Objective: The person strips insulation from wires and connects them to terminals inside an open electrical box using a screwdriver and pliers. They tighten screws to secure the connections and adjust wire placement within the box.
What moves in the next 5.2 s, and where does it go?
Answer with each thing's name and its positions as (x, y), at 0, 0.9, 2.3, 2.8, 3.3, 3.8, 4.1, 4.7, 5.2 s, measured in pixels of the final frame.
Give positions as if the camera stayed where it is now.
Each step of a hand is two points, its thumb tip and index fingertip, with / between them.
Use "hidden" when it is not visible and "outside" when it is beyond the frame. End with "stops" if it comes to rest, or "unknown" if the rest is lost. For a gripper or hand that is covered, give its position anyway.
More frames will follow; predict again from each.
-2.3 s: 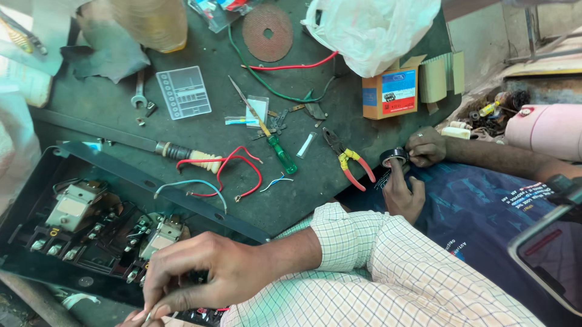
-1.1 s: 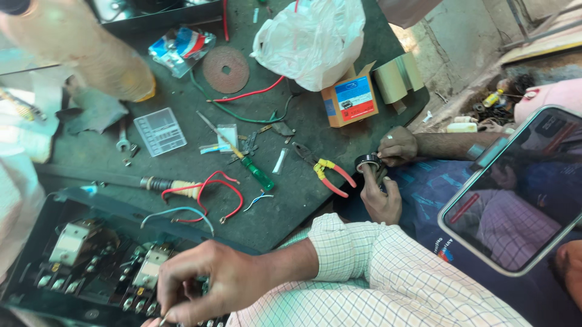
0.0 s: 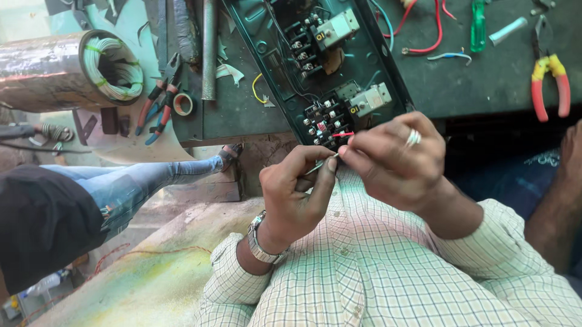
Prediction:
green-handled screwdriver: (478, 13) (478, 13) hidden (483, 102) (394, 181) (341, 166) (341, 167) (306, 182) (308, 183)
short white wire: (316, 167) (342, 175) (289, 171) (289, 168) (275, 166) (301, 172) stops
left hand: (330, 163)/(327, 158) (349, 173)/(345, 170) (292, 163)/(285, 157) (290, 160)/(286, 159) (287, 163)/(288, 164) (306, 163)/(315, 145) (307, 163)/(316, 144) (307, 162)/(316, 144) (305, 162)/(306, 155)
right hand: (355, 157)/(347, 151) (379, 157)/(390, 148) unknown

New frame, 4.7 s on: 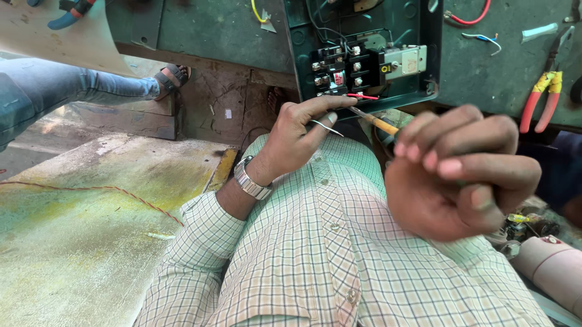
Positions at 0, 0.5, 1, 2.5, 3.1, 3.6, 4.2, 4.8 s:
green-handled screwdriver: (400, 134) (417, 134) (478, 141) (416, 143) (410, 140) (401, 145) (401, 125) (410, 127)
short white wire: (324, 126) (321, 122) (313, 103) (333, 129) (343, 148) (355, 135) (364, 141) (342, 134)
left hand: (333, 116)/(352, 99) (330, 116)/(335, 108) (306, 100)/(310, 112) (337, 128)/(339, 127) (357, 147)/(356, 140) (344, 137)/(352, 140) (358, 150)/(363, 138) (343, 134)/(348, 134)
right hand: (485, 197)/(453, 166) (476, 170)/(435, 166) (409, 192)/(428, 155) (378, 141)/(380, 114) (370, 141)/(374, 129) (368, 136)/(371, 126) (371, 138)/(377, 131) (368, 135)/(371, 119)

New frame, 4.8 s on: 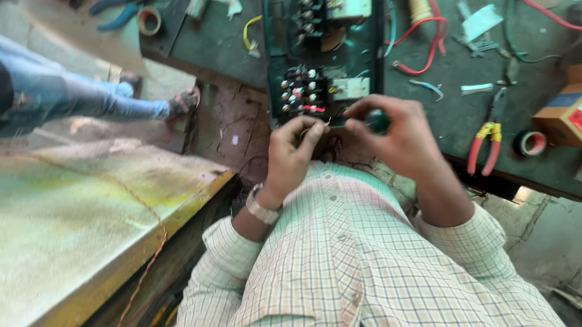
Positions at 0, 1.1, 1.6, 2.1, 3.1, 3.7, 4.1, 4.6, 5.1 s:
green-handled screwdriver: (376, 122) (367, 135) (360, 118) (365, 116) (347, 128) (353, 128) (344, 137) (335, 129) (332, 135)
short white wire: (318, 126) (339, 153) (314, 152) (310, 129) (295, 121) (299, 126) (296, 125) (294, 118) (293, 109)
left hand: (319, 126)/(324, 127) (333, 145)/(338, 152) (316, 128)/(324, 126) (321, 159)/(313, 149) (272, 103)/(274, 90) (273, 119)/(274, 110) (281, 96)/(283, 89) (281, 96)/(282, 86) (278, 89)/(279, 79)
right hand: (340, 127)/(343, 114) (343, 154)/(342, 150) (330, 119)/(330, 111) (331, 106)/(333, 97) (321, 112)/(322, 106) (327, 113)/(325, 104) (320, 121)/(315, 114) (318, 112)/(317, 105) (316, 114)/(316, 107)

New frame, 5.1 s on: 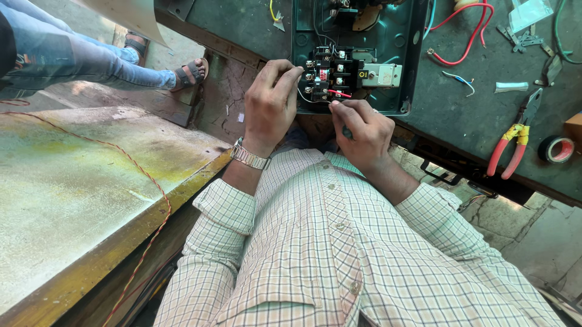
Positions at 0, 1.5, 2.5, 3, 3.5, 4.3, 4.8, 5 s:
green-handled screwdriver: (347, 134) (371, 131) (372, 129) (388, 94) (382, 82) (362, 61) (381, 66) (386, 67)
short white wire: (309, 102) (326, 125) (331, 131) stops
left hand: (296, 79)/(298, 68) (310, 88)/(312, 82) (317, 117)/(317, 108) (310, 111)/(313, 101) (312, 113)/(313, 105) stops
right hand: (333, 109)/(335, 102) (352, 108)/(360, 111) (358, 106)/(364, 102) (472, 104)/(449, 115) (444, 75)/(430, 90) (418, 55)/(381, 65) (393, 96)/(424, 63) (404, 86)/(435, 58)

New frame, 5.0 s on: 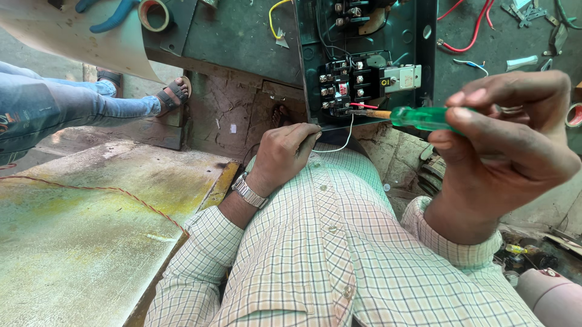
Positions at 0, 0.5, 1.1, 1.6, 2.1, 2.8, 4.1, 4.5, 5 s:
green-handled screwdriver: (405, 116) (450, 123) (380, 136) (375, 142) (380, 134) (473, 153) (349, 147) (358, 143) (354, 150)
short white wire: (337, 150) (337, 151) (337, 148) (333, 144) (324, 137) (325, 129) (329, 121) (332, 121) (336, 123)
left hand: (319, 138)/(318, 131) (319, 137)/(319, 128) (321, 136)/(320, 126) (327, 133)/(326, 116) (340, 124)/(322, 109) (338, 114)/(317, 107) (338, 107)/(324, 105) stops
right hand: (426, 135)/(456, 108) (501, 154)/(511, 115) (351, 126)/(356, 118) (348, 127)/(352, 118) (362, 137)/(346, 119) (497, 144)/(488, 136) (400, 146)/(364, 126) (377, 132)/(354, 110) (359, 131)/(353, 120)

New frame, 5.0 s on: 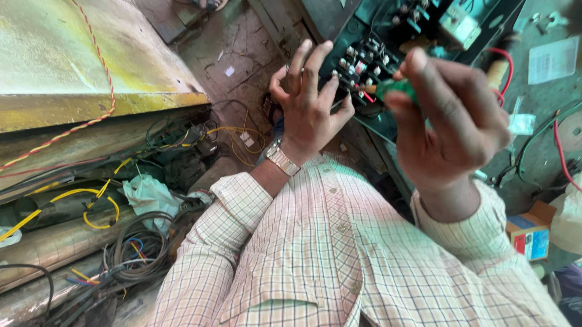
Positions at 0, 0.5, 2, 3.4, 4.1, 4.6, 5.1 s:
green-handled screwdriver: (382, 89) (385, 81) (368, 84) (359, 124) (356, 146) (349, 148) (357, 140)
short white wire: (336, 104) (339, 102) (327, 94) (304, 78) (312, 77) (310, 79) (307, 78)
left hand: (346, 94)/(336, 85) (348, 94)/(336, 87) (350, 99)/(348, 98) (325, 42)/(330, 35) (321, 47)/(331, 46) (324, 50)/(332, 43) (320, 39)/(322, 35)
right hand: (397, 76)/(414, 47) (402, 95)/(398, 74) (432, 117)/(432, 131) (312, 94)/(315, 89) (317, 100)/(318, 104) (319, 107)/(323, 98) (312, 89)/(321, 110)

